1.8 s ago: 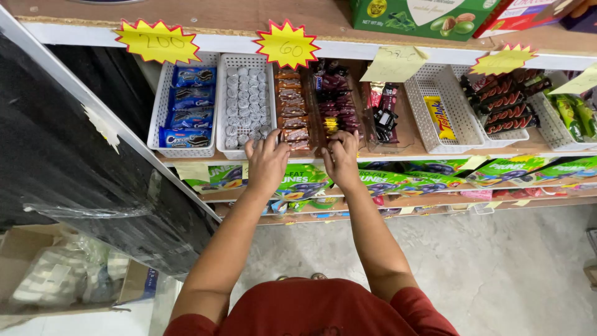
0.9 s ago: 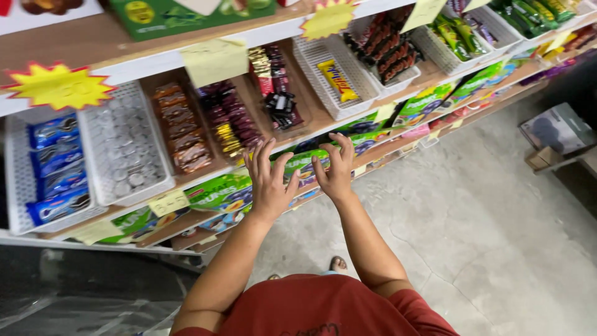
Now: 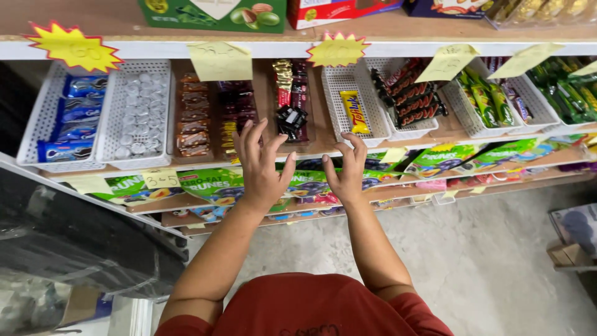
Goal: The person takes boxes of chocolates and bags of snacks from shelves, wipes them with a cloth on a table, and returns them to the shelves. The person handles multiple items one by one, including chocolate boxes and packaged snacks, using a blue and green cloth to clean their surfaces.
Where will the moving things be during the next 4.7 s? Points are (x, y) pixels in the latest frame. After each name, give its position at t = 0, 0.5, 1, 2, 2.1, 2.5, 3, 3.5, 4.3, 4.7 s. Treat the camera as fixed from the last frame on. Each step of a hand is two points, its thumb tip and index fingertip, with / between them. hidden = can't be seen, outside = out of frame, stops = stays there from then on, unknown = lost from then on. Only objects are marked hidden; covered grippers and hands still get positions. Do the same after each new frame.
red and white macadamia chocolate box: (340, 9) (340, 9) outside (300, 7) (303, 10) (309, 19) (456, 82) (455, 249) (532, 302) outside
red and white macadamia chocolate box: hidden hidden hidden outside outside outside (419, 30) (441, 225) (526, 272) outside
left hand: (294, 154)/(284, 138) (284, 104)/(265, 68) (292, 45)/(273, 1) (276, 41)/outside (275, 41)/outside (282, 50)/outside (341, 124)/(317, 50) (437, 240)/(442, 231) (519, 276)/(518, 272) outside
right hand: (326, 155)/(336, 145) (327, 123)/(340, 107) (331, 1)/outside (323, 6)/outside (321, 10)/outside (333, 2)/outside (454, 117)/(477, 35) (475, 262)/(477, 241) (551, 317)/(547, 307) outside

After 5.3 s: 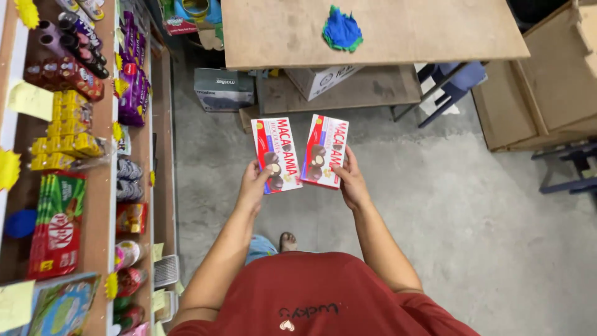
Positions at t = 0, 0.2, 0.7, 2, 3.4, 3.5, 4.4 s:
red and white macadamia chocolate box: (326, 151) (341, 34) outside outside stops
red and white macadamia chocolate box: (277, 155) (279, 110) (275, 32) outside outside outside outside
blue and green cloth: (342, 31) (342, 31) (342, 31) outside (299, 24) (306, 17) outside
left hand: (269, 166)/(267, 159) (270, 120)/(270, 120) (268, 42)/(266, 40) outside outside outside outside
right hand: (334, 167)/(343, 144) (342, 109)/(351, 94) (314, 41)/(322, 31) outside (297, 1)/(288, 13) outside outside

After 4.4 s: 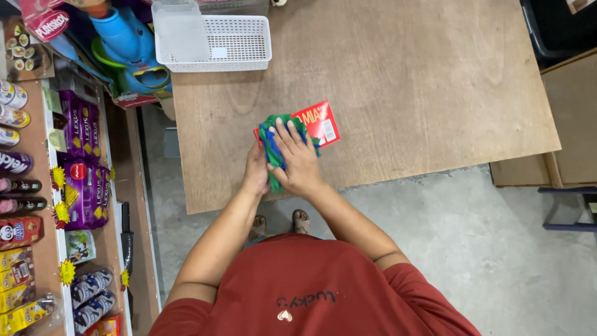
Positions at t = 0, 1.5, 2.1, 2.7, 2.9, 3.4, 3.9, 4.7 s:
red and white macadamia chocolate box: (279, 162) (279, 162) (279, 162) (279, 162) (276, 149) (279, 148) (274, 158) (258, 159)
red and white macadamia chocolate box: (303, 129) (280, 149) (284, 145) (297, 137) (322, 136) (330, 142) stops
blue and green cloth: (283, 145) (296, 142) (309, 123) (325, 160) (335, 159) (306, 157) (298, 138) (298, 144)
left hand: (265, 140)/(274, 130) (289, 148)/(287, 140) (292, 143)/(288, 134) (283, 129)/(285, 124) (272, 136)/(264, 128) (269, 151)/(262, 146) (280, 153)/(285, 148) (261, 139)/(266, 133)
right hand: (270, 165)/(272, 130) (287, 147)/(291, 125) (303, 130)/(306, 103) (313, 147)/(317, 130) (333, 145)/(339, 133) (306, 151)/(313, 134) (287, 151)/(295, 119) (291, 140)/(296, 123)

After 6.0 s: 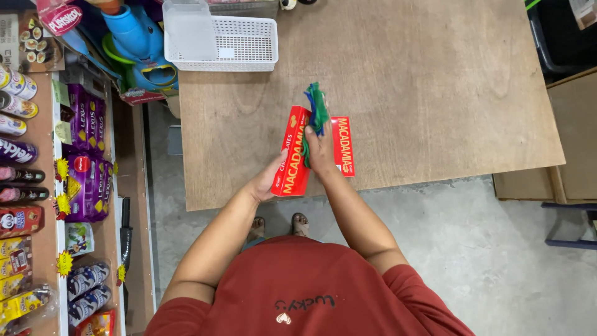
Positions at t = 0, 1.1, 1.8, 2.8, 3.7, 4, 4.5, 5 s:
red and white macadamia chocolate box: (294, 151) (297, 152) (297, 123) (281, 131) (280, 122) (283, 128) (270, 149) (222, 212)
red and white macadamia chocolate box: (340, 147) (340, 147) (329, 134) (305, 133) (319, 117) (321, 134) (289, 142) (244, 209)
blue and green cloth: (316, 117) (324, 122) (376, 151) stops
left hand: (285, 151)/(305, 154) (288, 146)/(306, 148) (313, 135)/(272, 121) (291, 138)/(283, 133) (287, 134)/(274, 125) (284, 138)/(274, 127) (282, 151)/(268, 140) (246, 203)/(229, 188)
right hand: (301, 131)/(318, 100) (326, 123)/(331, 109) (326, 151)/(346, 131) (304, 154)/(302, 129) (322, 134)/(328, 123) (349, 128)/(350, 115) (313, 153)/(312, 142) (281, 194)/(276, 178)

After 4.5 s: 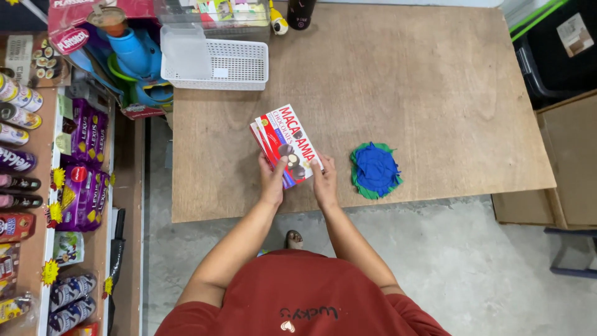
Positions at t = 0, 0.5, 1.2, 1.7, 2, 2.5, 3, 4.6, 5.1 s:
red and white macadamia chocolate box: (271, 151) (225, 194) outside outside outside outside outside hidden hidden
red and white macadamia chocolate box: (289, 145) (249, 186) outside outside outside outside outside hidden hidden
left hand: (284, 157)/(271, 147) (244, 205)/(229, 190) outside outside outside outside outside unknown
right hand: (313, 161)/(314, 151) (279, 198)/(275, 183) outside outside outside outside outside unknown

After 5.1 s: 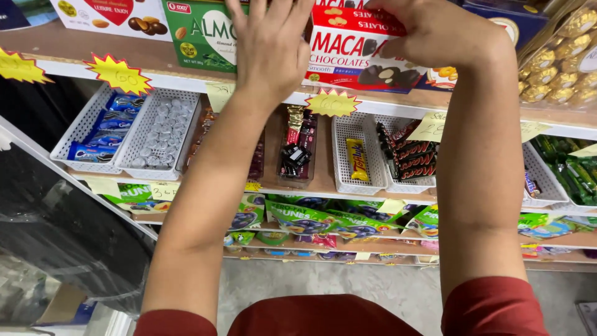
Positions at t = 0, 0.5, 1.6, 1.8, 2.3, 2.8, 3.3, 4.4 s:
red and white macadamia chocolate box: (354, 13) (348, 4) (437, 19) hidden hidden hidden hidden hidden
red and white macadamia chocolate box: (364, 52) (356, 45) (405, 50) (405, 50) hidden hidden hidden hidden
right hand: (382, 56)/(366, 15) (376, 45)/(366, 9) (349, 39)/(351, 5) (347, 101)/(365, 68) (326, 209)/(332, 194) (326, 233)/(330, 219) (375, 234)/(382, 223) (497, 288)/(512, 278)

